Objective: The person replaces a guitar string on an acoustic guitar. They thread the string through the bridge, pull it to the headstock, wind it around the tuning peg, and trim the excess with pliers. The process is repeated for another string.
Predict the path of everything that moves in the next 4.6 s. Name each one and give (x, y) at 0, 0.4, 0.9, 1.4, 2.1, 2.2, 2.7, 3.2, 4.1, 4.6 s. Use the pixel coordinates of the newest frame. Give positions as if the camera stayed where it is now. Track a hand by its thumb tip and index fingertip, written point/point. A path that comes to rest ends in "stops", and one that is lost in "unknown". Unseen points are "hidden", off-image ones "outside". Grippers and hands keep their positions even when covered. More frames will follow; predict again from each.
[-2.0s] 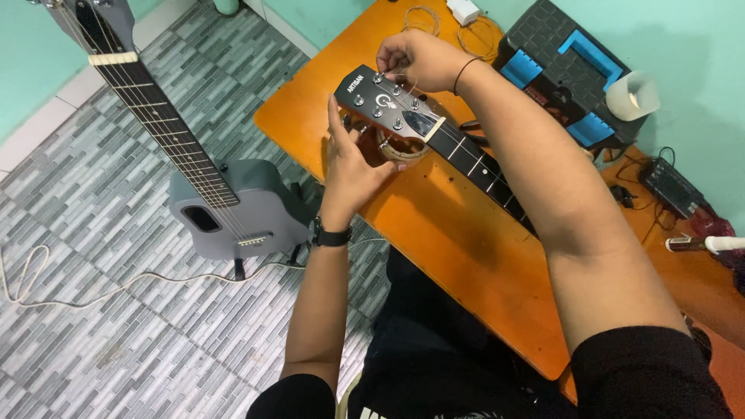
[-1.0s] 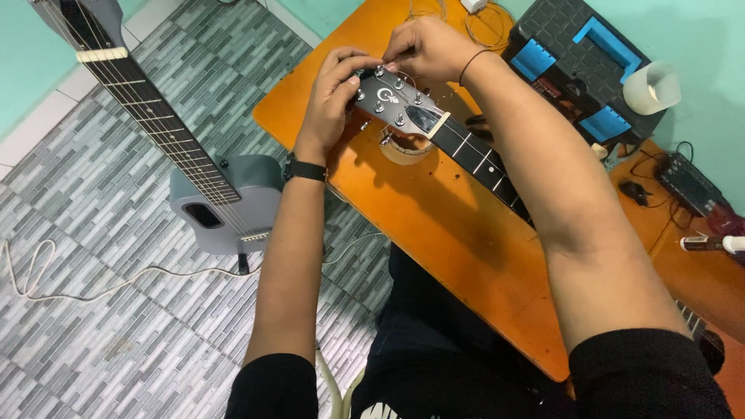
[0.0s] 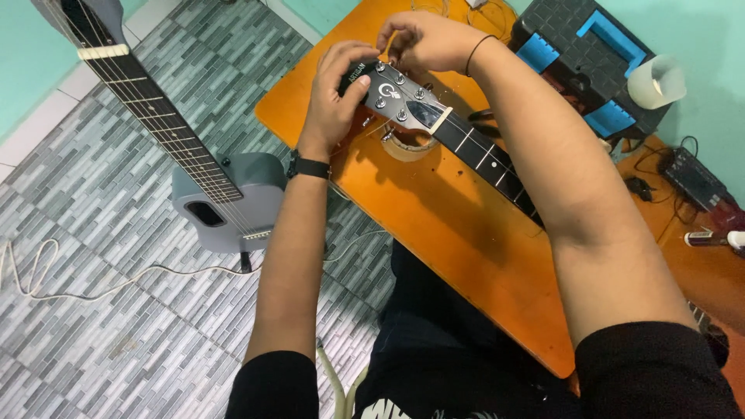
left hand: (367, 77)/(379, 57) (394, 72)/(388, 67) (362, 49)/(361, 54) (355, 46)/(355, 53) (355, 49)/(358, 55) (356, 50)/(359, 56) (359, 51)/(359, 58) (357, 51)/(357, 58) (347, 48)/(351, 55) (346, 46)/(348, 52)
right hand: (402, 60)/(385, 60) (393, 69)/(395, 69) (389, 63)/(397, 64) (385, 57)/(396, 66) (378, 49)/(408, 66) (382, 56)/(401, 68) (390, 60)/(398, 72) (393, 67)/(391, 63) (387, 53)/(396, 59) (384, 68)/(388, 79)

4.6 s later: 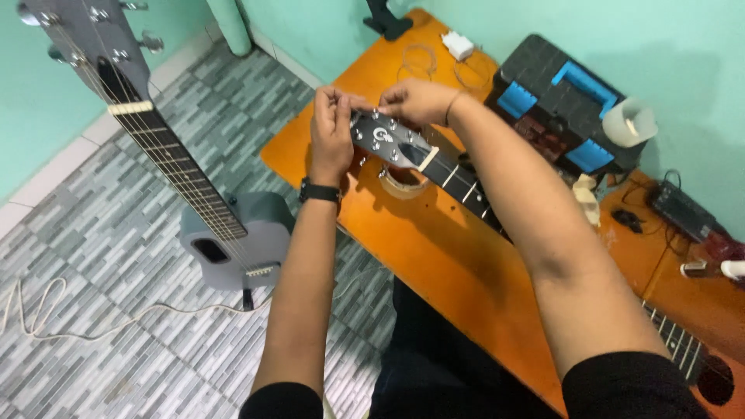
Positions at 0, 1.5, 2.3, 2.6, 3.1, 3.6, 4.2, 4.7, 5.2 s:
right hand: (380, 111)/(384, 120) (384, 108)/(377, 105) (383, 109)/(379, 113) (376, 98)/(385, 116) (373, 100)/(381, 110) (380, 112)/(378, 107) (381, 115)/(379, 109) (380, 97)/(398, 113) (383, 114)/(380, 114)

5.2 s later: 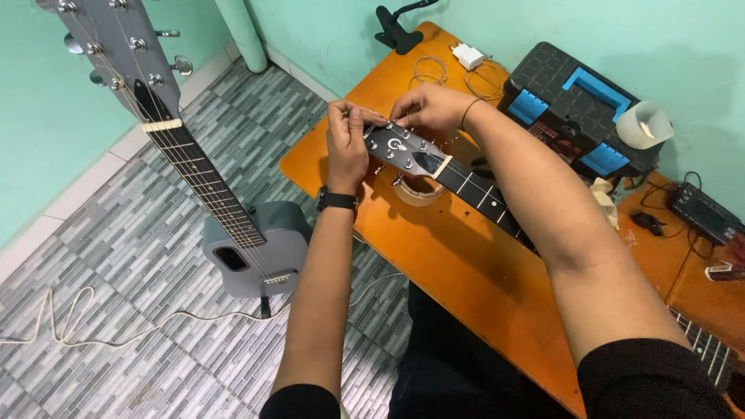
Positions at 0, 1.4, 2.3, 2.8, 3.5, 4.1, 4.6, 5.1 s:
left hand: (352, 108)/(361, 110) (354, 108)/(359, 111) (370, 116)/(362, 105) (372, 118)/(365, 109) (372, 119)/(365, 110) stops
right hand: (397, 125)/(394, 125) (403, 122)/(398, 122) (394, 107)/(413, 126) (401, 125)/(396, 120) (401, 128)/(398, 124) (398, 126)/(398, 122) (397, 122)/(409, 127) (387, 110)/(410, 127)

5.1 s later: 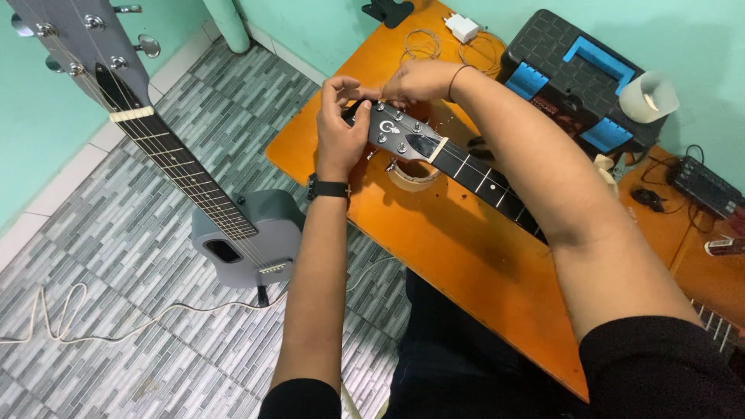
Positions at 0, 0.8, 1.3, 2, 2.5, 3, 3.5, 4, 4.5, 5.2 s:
thin metal guitar string: (387, 102) (387, 103) (386, 102) (387, 103) (388, 99) (390, 103) (390, 105) (390, 103) (405, 102) (403, 102)
right hand: (377, 89)/(402, 107) (407, 99)/(407, 106) (386, 99)/(394, 105) (386, 97)/(406, 109) (392, 105)/(394, 100) (387, 105)/(392, 110) (383, 94)/(409, 111) (393, 106)/(396, 103) (405, 102)/(411, 107) (383, 97)/(405, 102)

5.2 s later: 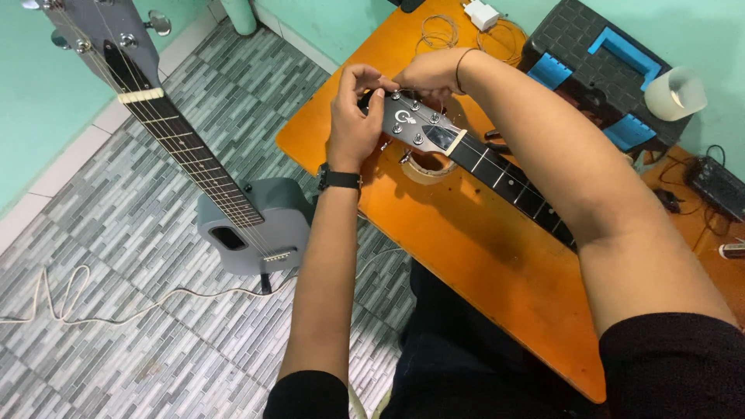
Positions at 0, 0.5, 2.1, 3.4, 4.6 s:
thin metal guitar string: (419, 91) (415, 90) (419, 105) hidden (444, 74)
left hand: (380, 91)/(377, 79) (379, 90)/(379, 80) (402, 98)/(408, 85) (342, 95)/(341, 95) (434, 57)/(453, 24)
right hand: (397, 84)/(421, 91) (405, 89)/(418, 89) outside outside (511, 166)/(500, 134)

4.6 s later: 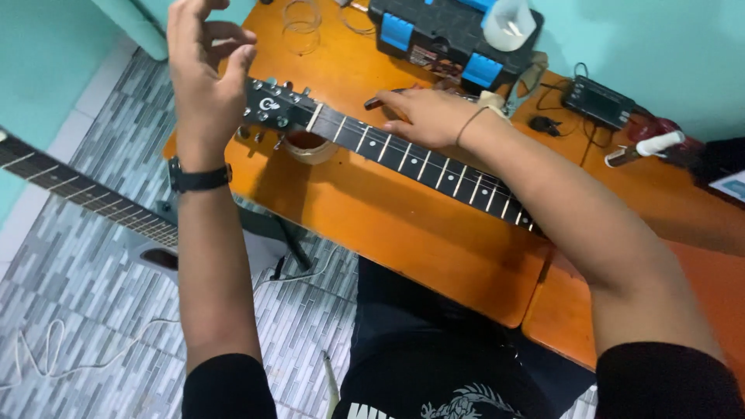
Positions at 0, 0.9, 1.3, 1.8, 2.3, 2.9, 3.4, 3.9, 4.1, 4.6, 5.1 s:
thin metal guitar string: (254, 52) (263, 59) (263, 60) (265, 57) (273, 60) stops
red and black pliers: (384, 100) (439, 118) (442, 103) (372, 49) (336, 65) (335, 63) (335, 63) (331, 58) (332, 63) (332, 60) (331, 54)
left hand: (243, 38)/(230, 3) (261, 57)/(234, 68) (266, 67)/(233, 62) (265, 56)/(234, 52) (269, 58)/(234, 55) (270, 58)/(245, 49) stops
right hand: (382, 125)/(373, 97) (445, 148)/(463, 136) (444, 108)/(455, 126) (372, 65)/(380, 70) (340, 82)/(353, 80) (338, 77)/(346, 79) (324, 74)/(338, 72) (298, 68)/(338, 93) (303, 74)/(335, 92) (308, 78)/(339, 89) (305, 64)/(337, 72)

